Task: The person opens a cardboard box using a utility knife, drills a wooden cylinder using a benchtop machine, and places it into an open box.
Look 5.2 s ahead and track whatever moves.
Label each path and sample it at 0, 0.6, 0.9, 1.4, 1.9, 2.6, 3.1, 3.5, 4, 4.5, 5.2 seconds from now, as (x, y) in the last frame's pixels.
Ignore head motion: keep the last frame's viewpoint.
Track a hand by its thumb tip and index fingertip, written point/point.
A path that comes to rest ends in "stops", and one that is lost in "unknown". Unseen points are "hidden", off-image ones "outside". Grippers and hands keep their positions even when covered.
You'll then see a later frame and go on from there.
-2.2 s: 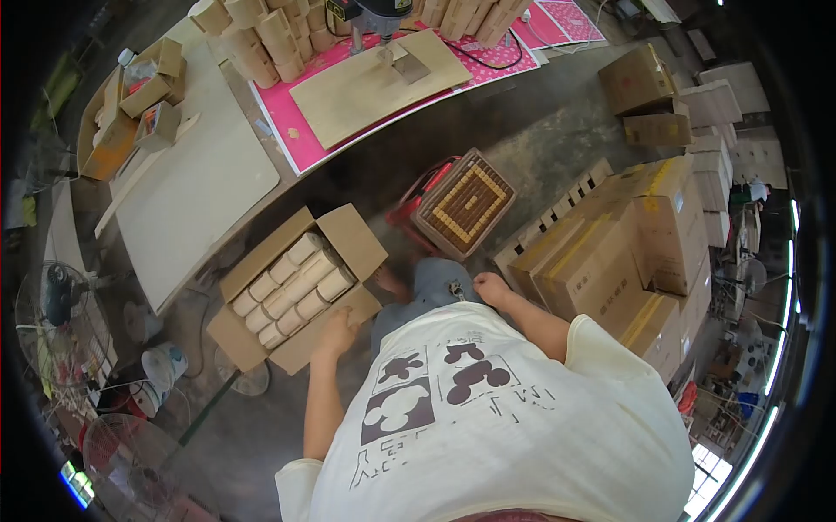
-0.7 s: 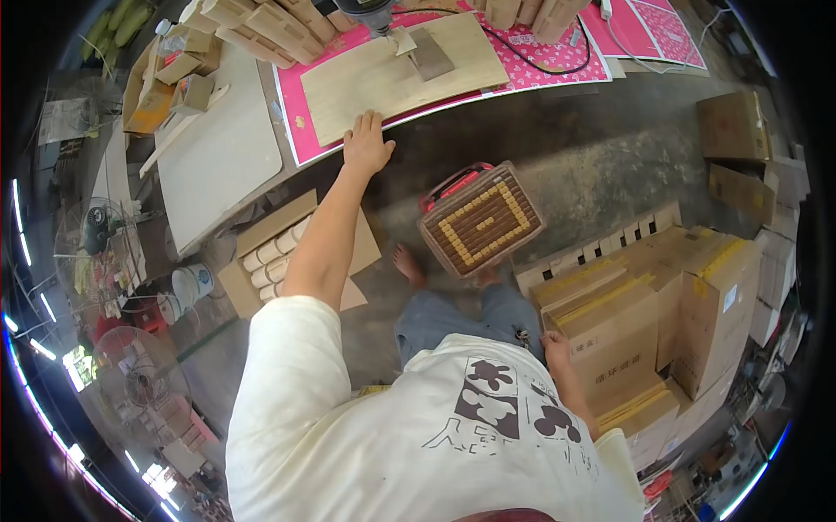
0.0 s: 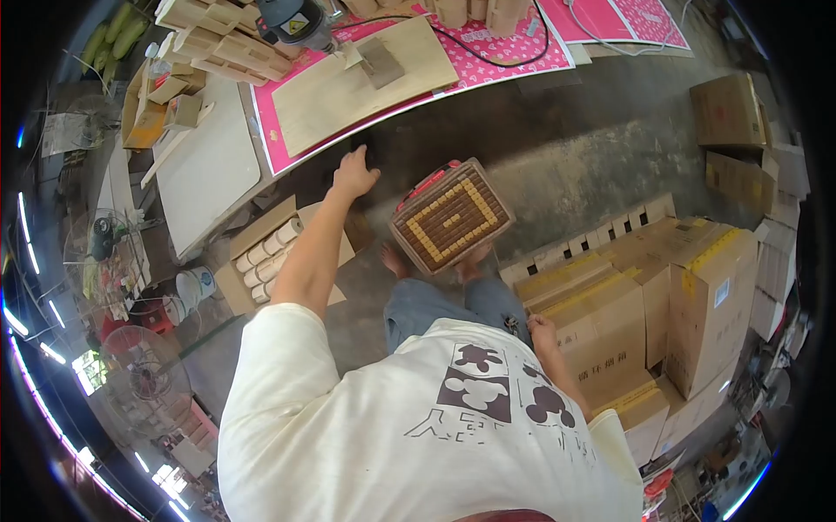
left hand: (375, 175)/(361, 148) (375, 121)/(361, 104) (338, 84)/(324, 78) (345, 48)/(337, 41) (338, 49)/(334, 47) (325, 85)/(315, 70) (365, 134)/(360, 102) (360, 132)/(359, 99) (378, 161)/(375, 146) (510, 180)/(504, 172) (695, 117)/(692, 114)
right hand: (528, 322)/(525, 321) (532, 331)/(528, 332) (516, 229)/(513, 234) (438, 83)/(436, 90) (435, 85)/(433, 92) (464, 215)/(461, 223) (521, 276)/(516, 275) (557, 346)/(555, 346) (580, 342)/(574, 343) (680, 268)/(679, 268) (737, 287)/(739, 298)

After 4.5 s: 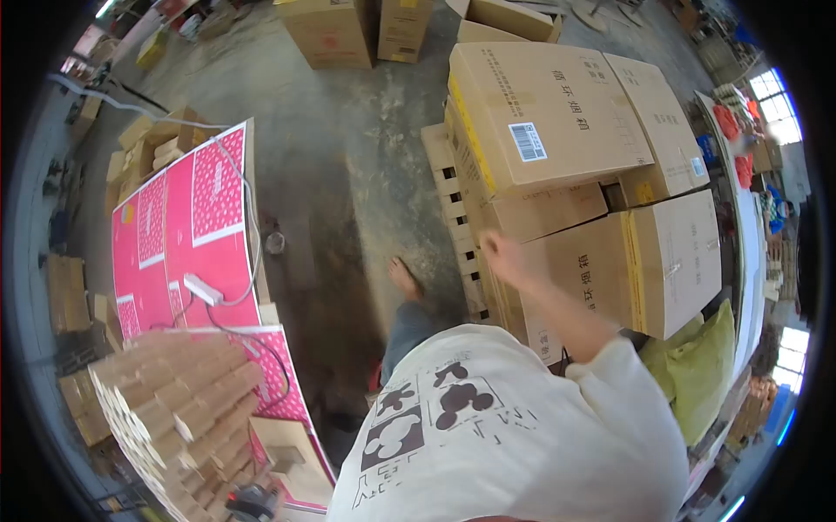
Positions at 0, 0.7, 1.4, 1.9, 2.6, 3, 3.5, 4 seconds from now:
empty open cardboard box: (509, 21) (509, 21) (509, 21) (511, 27) (492, 26) (443, 19) (419, 14) (407, 24)
left hand: (380, 402)/(374, 397) (307, 181)/(306, 177) (414, 23)/(419, 21) (474, 25)/(486, 20) (460, 21)/(462, 25) (413, 12)/(416, 14) (370, 20)/(373, 21) (350, 24)/(358, 24)
right hand: (482, 246)/(484, 240) (521, 102)/(536, 93) (507, 57)/(526, 62) (505, 62)/(524, 67) (509, 60)/(529, 66) (508, 56)/(526, 60) (399, 13)/(401, 29) (368, 29)/(366, 34)

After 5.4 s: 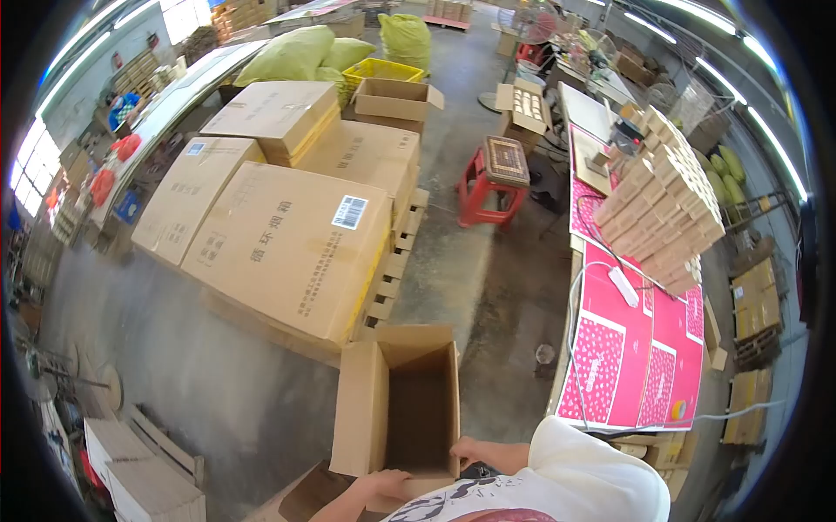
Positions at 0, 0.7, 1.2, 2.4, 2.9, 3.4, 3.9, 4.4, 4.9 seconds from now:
empty open cardboard box: (405, 407) (427, 390) (492, 349) (517, 258) (503, 275) (510, 264) (520, 255) (523, 230) (518, 241)
left hand: (411, 501)/(411, 476) (413, 458)/(415, 456) (468, 410)/(470, 408) (486, 303)/(472, 286) (441, 320)/(434, 316) (432, 280)/(428, 278) (420, 267)/(418, 264) (422, 237)/(419, 236) (432, 203)/(427, 205)
right hand: (449, 455)/(450, 454) (472, 439)/(472, 440) (519, 409)/(517, 416) (516, 321)/(512, 323) (520, 321)/(513, 329) (513, 309)/(511, 311) (522, 294)/(535, 300) (535, 211)/(542, 197) (530, 214)/(528, 215)

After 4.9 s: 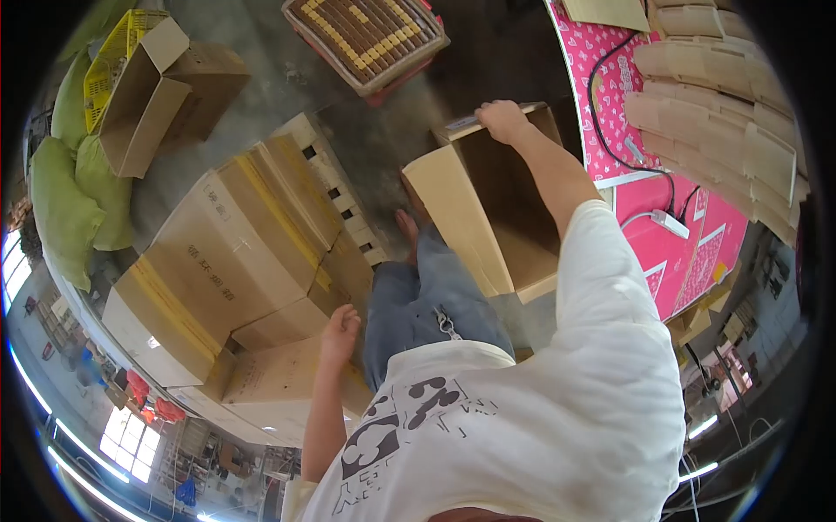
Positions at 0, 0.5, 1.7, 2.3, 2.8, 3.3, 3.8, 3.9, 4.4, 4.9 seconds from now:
empty open cardboard box: (494, 202) (492, 162) (508, 143) stops
red stool with woven cushion: (366, 33) (366, 33) (366, 33) (366, 33) (369, 34) (363, 50) (343, 66) (336, 65) (323, 59) (339, 47)
left hand: (356, 317)/(349, 305) (338, 298)/(333, 284) (256, 242)/(254, 228) (198, 61)/(204, 46) outside outside outside outside outside outside
right hand: (489, 120)/(485, 119) (481, 87)/(470, 69) (454, 169)/(451, 163) (425, 92)/(424, 90) (374, 80)/(365, 86) (380, 59)/(406, 72) (377, 36)/(393, 53) (359, 46)/(375, 61) (353, 38)/(365, 48) (372, 12)/(417, 11)

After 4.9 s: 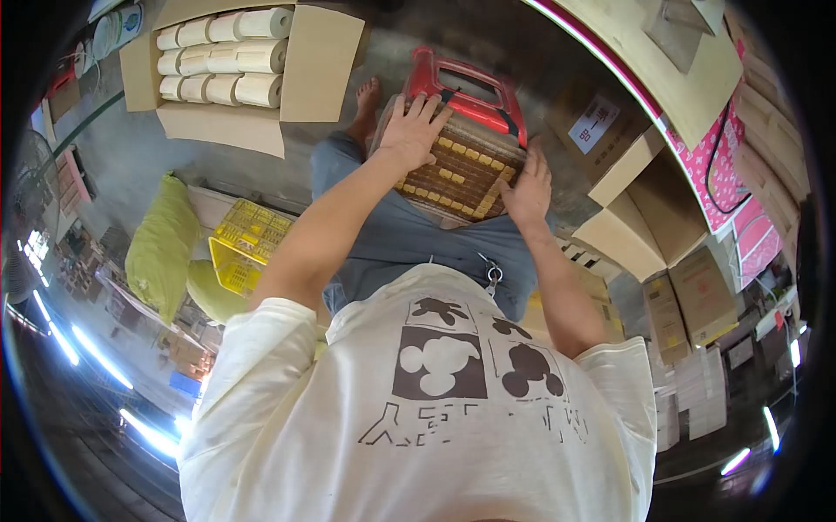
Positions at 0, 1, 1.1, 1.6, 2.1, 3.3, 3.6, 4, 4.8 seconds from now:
red stool with woven cushion: (455, 154) (455, 117) (454, 113) (452, 108) (453, 100) hidden hidden hidden hidden
cardboard box of wooden cylinders: (232, 63) (232, 63) (232, 63) (217, 62) (215, 58) (225, 63) (210, 67) (215, 60) (216, 61)
left hand: (431, 158)/(448, 106) (443, 122)/(450, 100) (447, 121)/(450, 102) (315, 86)/(276, 68) (293, 83)/(283, 83) stops
right hand: (502, 179)/(533, 149) (483, 157)/(492, 112) (486, 155)/(496, 114) (485, 163)/(497, 111) (483, 164)/(497, 113) (467, 80)/(470, 67) (466, 88)/(468, 74) (471, 88)/(470, 75) (559, 191)/(565, 176)

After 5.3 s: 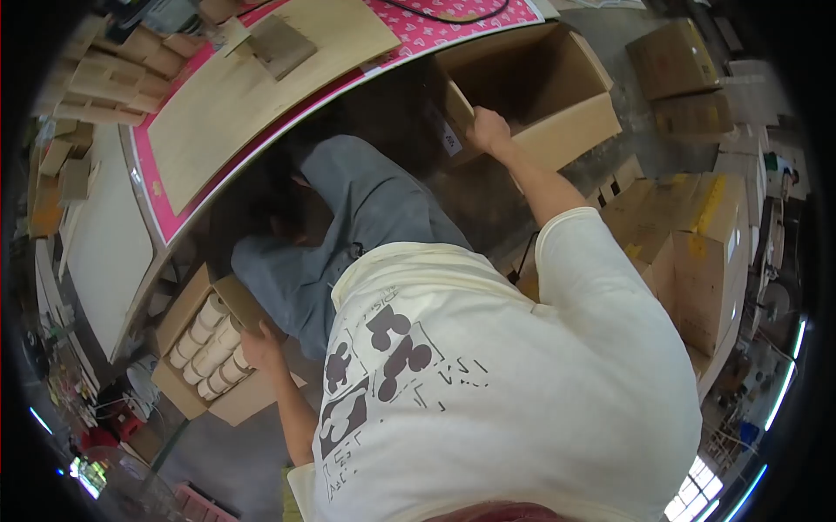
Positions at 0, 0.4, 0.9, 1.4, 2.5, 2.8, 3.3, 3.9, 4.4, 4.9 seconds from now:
empty open cardboard box: (525, 98) (511, 142) (515, 140) (507, 114) stops
wooden cylinder: (213, 311) (213, 311) (213, 311) (213, 311) (216, 312) (228, 306) (213, 330) (206, 109) (217, 99) (233, 70)
left hand: (262, 323)/(251, 333) (264, 322)/(251, 330) (264, 319)/(255, 329) (259, 322)/(254, 325) (208, 314)/(220, 329) (205, 295)/(219, 308) (206, 339)/(214, 339) (200, 130)/(172, 117) (216, 114)/(191, 100) (227, 89)/(207, 74)
right hand: (470, 132)/(474, 121) (483, 217)/(481, 207) (482, 209)/(480, 179) (338, 247)/(329, 246) (319, 242)/(316, 240) (323, 224)/(319, 223) (326, 207)/(322, 207) (318, 78)/(310, 77) (313, 34)/(309, 35) (315, 35)/(310, 35)

